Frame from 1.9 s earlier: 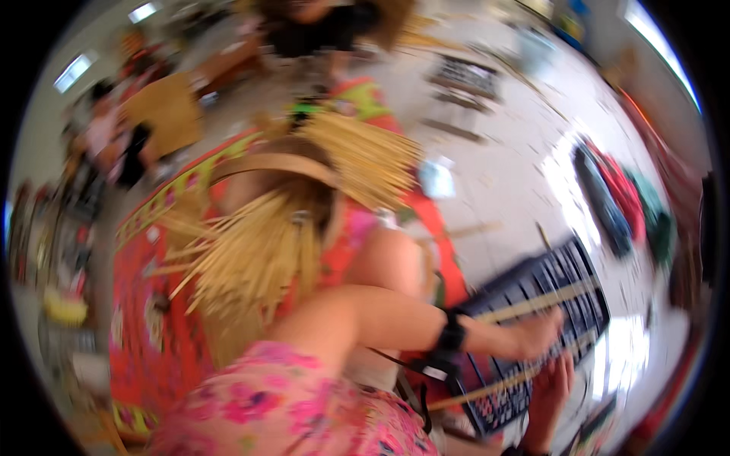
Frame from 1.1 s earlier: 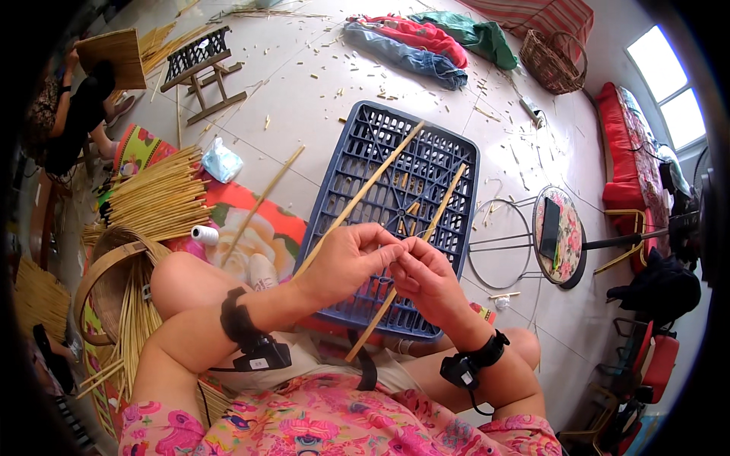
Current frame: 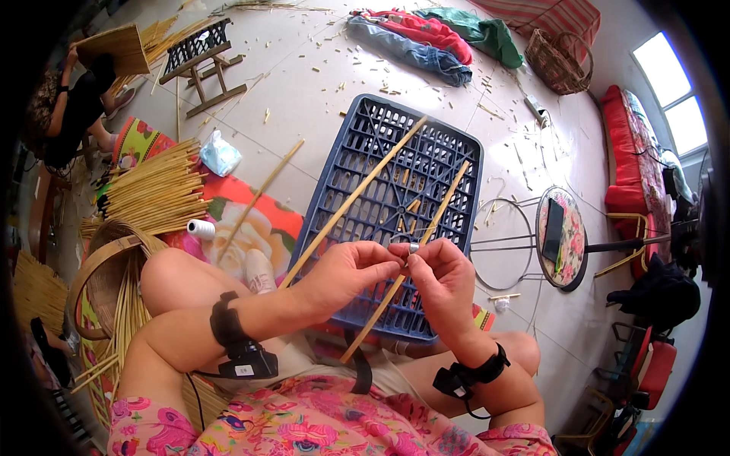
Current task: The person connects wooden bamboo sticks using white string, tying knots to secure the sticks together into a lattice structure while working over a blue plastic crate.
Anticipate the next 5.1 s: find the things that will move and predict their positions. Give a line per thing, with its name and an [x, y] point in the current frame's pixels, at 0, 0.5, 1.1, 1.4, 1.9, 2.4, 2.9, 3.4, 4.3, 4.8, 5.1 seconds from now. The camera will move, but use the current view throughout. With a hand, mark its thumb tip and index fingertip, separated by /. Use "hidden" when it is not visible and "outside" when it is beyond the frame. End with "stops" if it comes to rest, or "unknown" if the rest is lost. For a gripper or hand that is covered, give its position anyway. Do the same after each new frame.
thin white string: [405, 267] [404, 268] [404, 268] [404, 268] [405, 266] [396, 247] [384, 273] [380, 275] [390, 268] [397, 230] hidden
left hand: [396, 264]/[399, 268] [395, 271]/[400, 272] [398, 269]/[401, 273] [397, 269]/[402, 273] [397, 273]/[403, 271] [372, 232]/[380, 222] [394, 256]/[398, 259] [384, 231]/[375, 240] [375, 234]/[381, 234] [353, 168]/[360, 158] unknown
right hand: [411, 258]/[412, 262] [412, 261]/[412, 267] [414, 260]/[415, 267] [414, 260]/[413, 268] [415, 260]/[415, 268] [413, 252]/[408, 257] [402, 259]/[394, 263] [398, 261]/[394, 262] [406, 254]/[403, 257] [415, 234]/[414, 236] [397, 210]/[397, 217]

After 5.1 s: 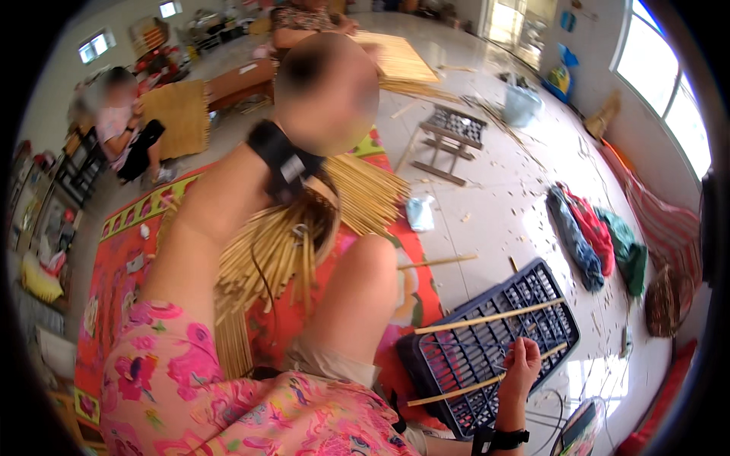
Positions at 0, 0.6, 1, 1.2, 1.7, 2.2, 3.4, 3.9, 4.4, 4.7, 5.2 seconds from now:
left hand: [383, 59]/[385, 53] [116, 189]/[115, 188] [137, 189]/[135, 185] [149, 170]/[147, 174] [146, 159]/[143, 164] [149, 150]/[146, 161] [149, 149]/[147, 159] [134, 167]/[135, 174] [121, 184]/[124, 188] [124, 187]/[123, 188] [127, 178]/[128, 182]
right hand: [525, 341]/[521, 345] [526, 339]/[524, 341] [515, 371]/[527, 350] [517, 377]/[525, 362] [512, 374]/[518, 364] [509, 376]/[517, 361] [507, 377]/[514, 362] [510, 377]/[515, 364] [511, 382]/[515, 361] [510, 381]/[515, 360] [508, 373]/[512, 359]

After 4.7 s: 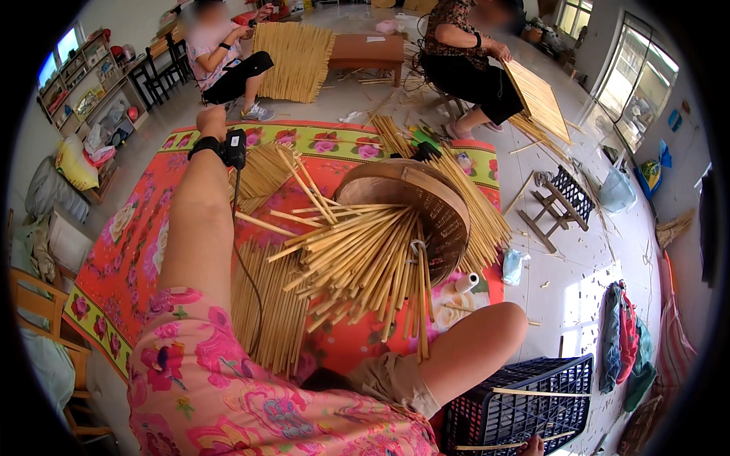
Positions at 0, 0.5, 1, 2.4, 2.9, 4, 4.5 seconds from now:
left hand: [222, 115]/[220, 116] [228, 107]/[228, 112] [231, 108]/[230, 111] [227, 96]/[227, 98] [206, 94]/[207, 94] [200, 87]/[195, 92] [209, 115]/[209, 115]
right hand: [524, 446]/[535, 431] [527, 440]/[535, 430] [527, 440]/[536, 428] [549, 424]/[546, 426] [562, 406]/[555, 414] [554, 398]/[547, 405] [552, 400]/[546, 405]

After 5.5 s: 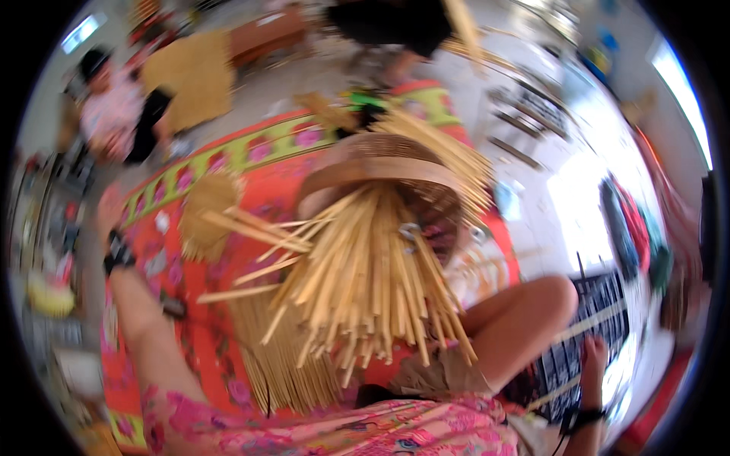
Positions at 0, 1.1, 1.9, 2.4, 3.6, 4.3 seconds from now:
left hand: [105, 198]/[111, 184] [623, 379]/[621, 378] [605, 382]/[604, 386] [608, 380]/[616, 377] [607, 378]/[605, 378] [606, 380]/[604, 379]
right hand: [588, 338]/[586, 345] [625, 374]/[620, 375] [610, 379]/[608, 378] [614, 375]/[610, 373] [610, 380]/[608, 383] [609, 379]/[607, 384]

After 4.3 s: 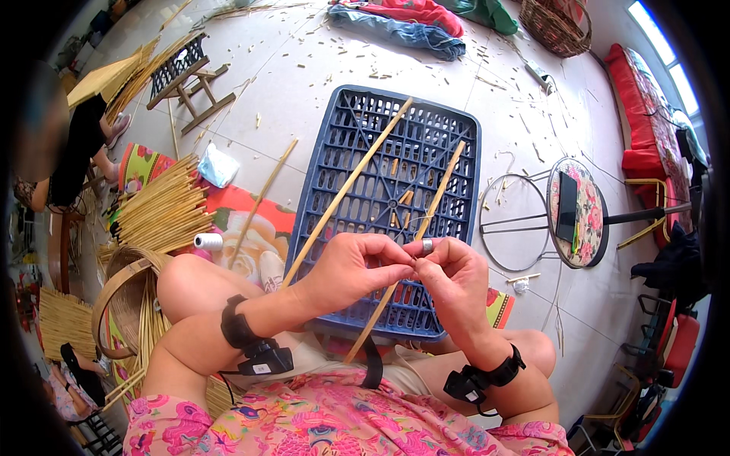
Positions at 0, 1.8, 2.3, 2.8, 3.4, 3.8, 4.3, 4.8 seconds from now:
thin white string: [415, 264] [414, 263] [414, 263] [401, 257] [389, 268] [389, 261] [389, 264] [400, 263]
left hand: [409, 270]/[411, 266] [408, 268]/[411, 264] [409, 268]/[412, 264] [387, 230]/[391, 226] [401, 244]/[408, 243] [396, 235]/[385, 243] [398, 238]/[406, 237] [371, 203]/[375, 211]
right hand: [418, 262]/[423, 270] [422, 261]/[422, 268] [421, 260]/[421, 267] [422, 244]/[417, 249] [410, 249]/[400, 251] [405, 247]/[401, 251] [408, 246]/[403, 252] [412, 247]/[410, 250]

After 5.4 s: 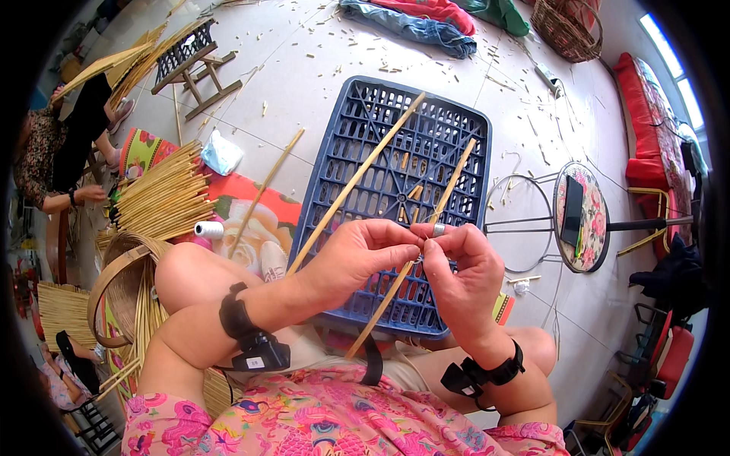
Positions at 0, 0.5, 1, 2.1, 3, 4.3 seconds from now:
thin white string: [419, 256] [417, 258] [418, 253] [418, 251] [418, 250] [409, 240]
left hand: [413, 248]/[424, 247] [411, 248]/[424, 246] [411, 250]/[421, 248] [412, 251]/[421, 248] [412, 252]/[421, 249] [402, 242]/[411, 229]
right hand: [428, 244]/[434, 250] [426, 244]/[431, 250] [426, 244]/[431, 250] [425, 244]/[429, 248] [425, 244]/[429, 248] [414, 244]/[411, 251]

